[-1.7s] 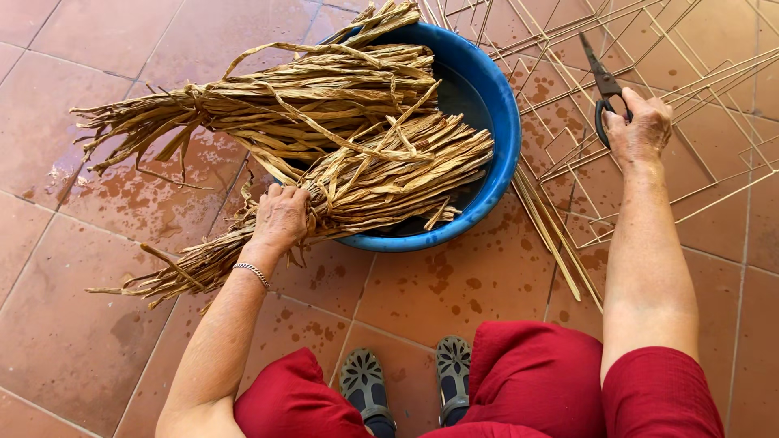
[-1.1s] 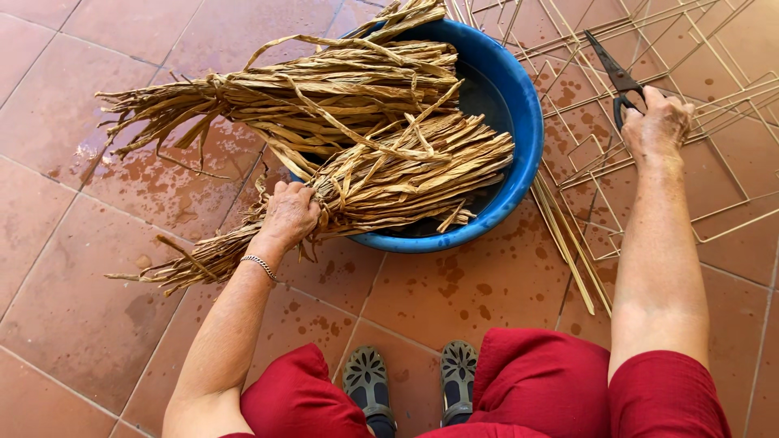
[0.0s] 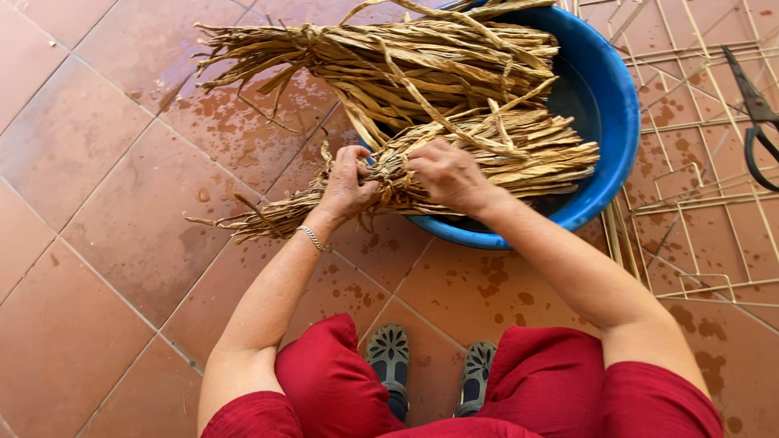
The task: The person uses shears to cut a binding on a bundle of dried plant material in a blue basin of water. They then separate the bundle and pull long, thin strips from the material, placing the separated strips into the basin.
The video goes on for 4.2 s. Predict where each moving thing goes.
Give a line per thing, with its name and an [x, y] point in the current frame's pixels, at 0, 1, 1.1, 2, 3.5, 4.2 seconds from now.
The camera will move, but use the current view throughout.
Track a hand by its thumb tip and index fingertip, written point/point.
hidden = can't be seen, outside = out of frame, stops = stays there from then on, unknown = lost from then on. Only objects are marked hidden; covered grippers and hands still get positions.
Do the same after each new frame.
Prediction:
golden bundle of dried stalks: [426, 173] [326, 171] [325, 172] [311, 183] [352, 185] [359, 194]
left hand: [375, 183]/[368, 155] [281, 170]/[275, 161] [280, 170]/[272, 162] [270, 175]/[267, 171] [303, 192]/[301, 183] [318, 218]/[285, 159]
right hand: [412, 168]/[410, 164] [300, 202]/[277, 183] [303, 210]/[274, 182] [286, 224]/[267, 214] [320, 183]/[323, 177] [326, 185]/[325, 187]

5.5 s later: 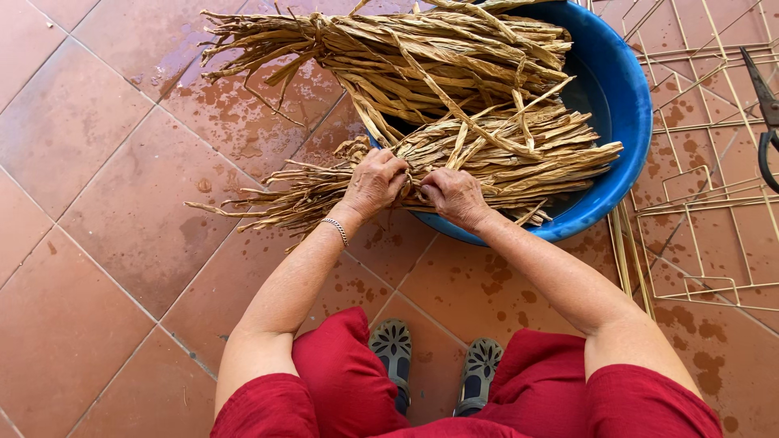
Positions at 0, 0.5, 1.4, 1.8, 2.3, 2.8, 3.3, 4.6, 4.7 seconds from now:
golden bundle of dried stalks: [448, 165] [460, 146] [435, 150] [417, 157] [406, 159] [404, 158] [390, 164] [399, 166] [400, 164]
left hand: [402, 176]/[401, 168] [407, 173]/[409, 172] [385, 163]/[387, 142] [369, 171]/[375, 154] [375, 166]/[373, 160] [368, 170]/[371, 158] [362, 171]/[362, 164] [365, 172]/[363, 167] [361, 159]/[362, 160]
right hand: [424, 188]/[428, 185] [429, 158]/[430, 154] [412, 145]/[425, 143] [396, 150]/[405, 176] [382, 162]/[365, 145] [379, 162]/[397, 183] [364, 160]/[360, 117] [397, 152]/[420, 163] [387, 183]/[418, 193]

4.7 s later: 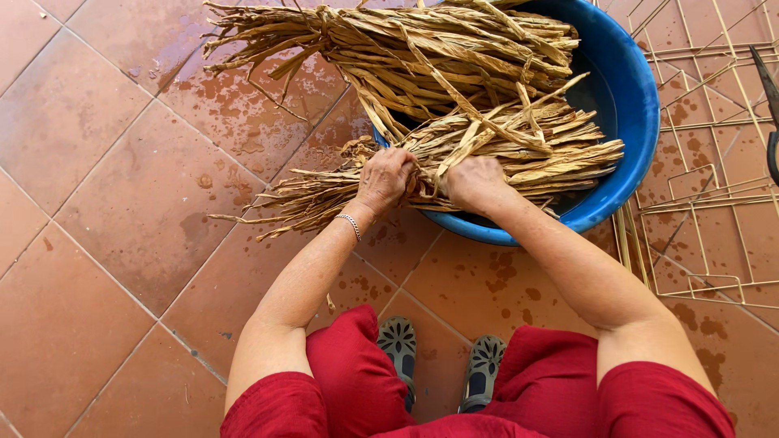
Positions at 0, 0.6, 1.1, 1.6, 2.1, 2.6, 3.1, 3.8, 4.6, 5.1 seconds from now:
golden bundle of dried stalks: [450, 163] [448, 171] [442, 205] [358, 218] [395, 235] [413, 234] [418, 218] [421, 221] [435, 222] [426, 211]
tied bundle of paler dried stalks: [414, 50] [414, 50] [414, 50] [414, 50] [414, 50] [414, 50] [414, 50] [414, 50] [287, 11] [235, 108]
left hand: [409, 158]/[408, 158] [385, 127]/[373, 118] [372, 205]/[417, 184] [348, 243]/[376, 238] [360, 267]/[396, 228] [404, 240]/[409, 208] [400, 245]/[402, 235] [401, 241]/[412, 224] [251, 34]/outside unknown
right hand: [436, 182]/[465, 191] [426, 278]/[428, 274] [535, 276]/[542, 267] [490, 322]/[505, 305] [474, 298]/[474, 219] [482, 248]/[457, 219] [486, 230]/[481, 227] [463, 270]/[437, 212] [473, 252]/[446, 229] [466, 271]/[449, 222]

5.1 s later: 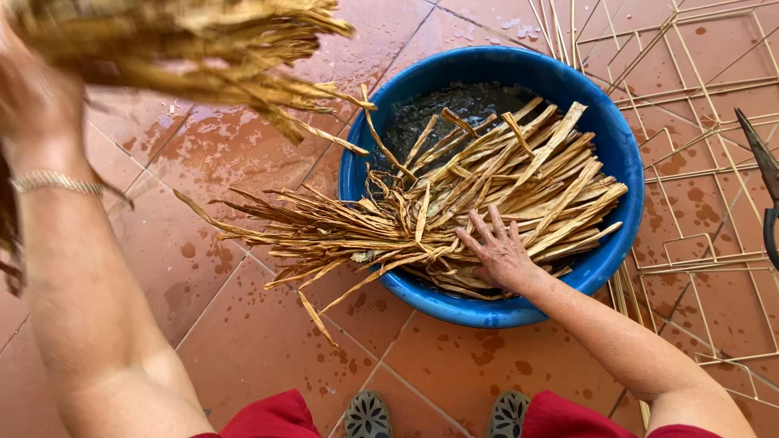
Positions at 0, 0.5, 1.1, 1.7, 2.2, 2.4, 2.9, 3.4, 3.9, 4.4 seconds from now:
golden bundle of dried stalks: [438, 221] [437, 225] [439, 206] [440, 204] [418, 168] [408, 183] [420, 186] [431, 174] [429, 174] [438, 190]
tied bundle of paler dried stalks: [274, 144] [236, 219] [230, 215] stops
right hand: [476, 274]/[458, 230] [489, 291]/[463, 228] [469, 235]/[449, 207] [511, 216]/[495, 201] [524, 172]/[531, 116] [484, 230]/[486, 156] [494, 256]/[465, 193] [503, 225]/[492, 212] [533, 202]/[533, 177] [482, 297]/[452, 247]

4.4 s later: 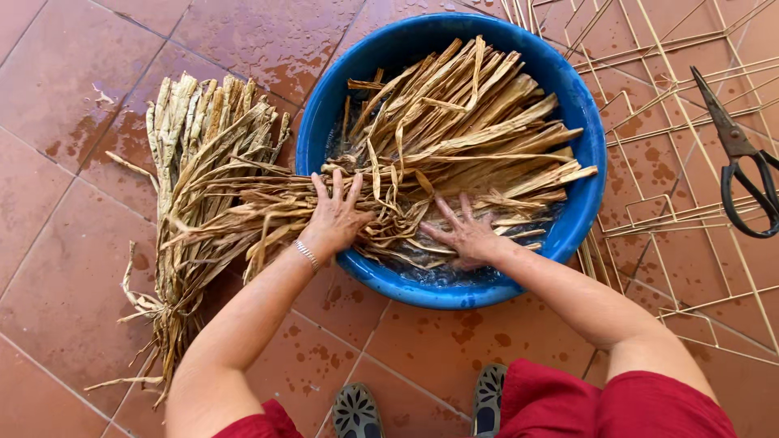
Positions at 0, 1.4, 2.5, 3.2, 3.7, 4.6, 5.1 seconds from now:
golden bundle of dried stalks: [402, 170] [414, 150] [414, 150] [414, 150] [404, 143] [406, 111] [401, 148]
left hand: [365, 227]/[374, 211] [441, 257]/[428, 251] [455, 282]/[445, 265] [439, 318]/[434, 296] [472, 228]/[470, 219] [483, 204]/[471, 194] [490, 222]/[480, 216]
right hand: [453, 269]/[421, 225] [526, 206]/[513, 185] [538, 350]/[542, 353] [537, 339]/[539, 341] [586, 323]/[583, 322] [498, 165]/[501, 170] [493, 210]/[497, 201]

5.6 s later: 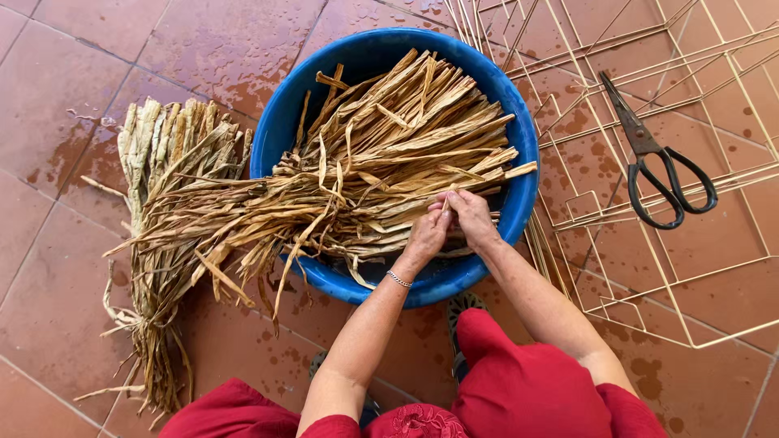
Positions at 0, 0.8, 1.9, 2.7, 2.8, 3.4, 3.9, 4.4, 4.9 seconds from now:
left hand: [449, 211]/[450, 224] [384, 241]/[376, 247] [418, 211]/[417, 209] [418, 232]/[416, 236] [414, 233]/[412, 238] [448, 209]/[447, 205] [440, 233]/[432, 239] [385, 252]/[389, 225] [394, 242]/[401, 219]
right hand: [451, 193]/[439, 196] [536, 126]/[521, 137] [467, 194]/[462, 195] [467, 184]/[457, 180] [473, 180]/[465, 180] [457, 189]/[449, 183] [492, 156]/[481, 160] [520, 145]/[505, 152] [438, 242]/[431, 201]

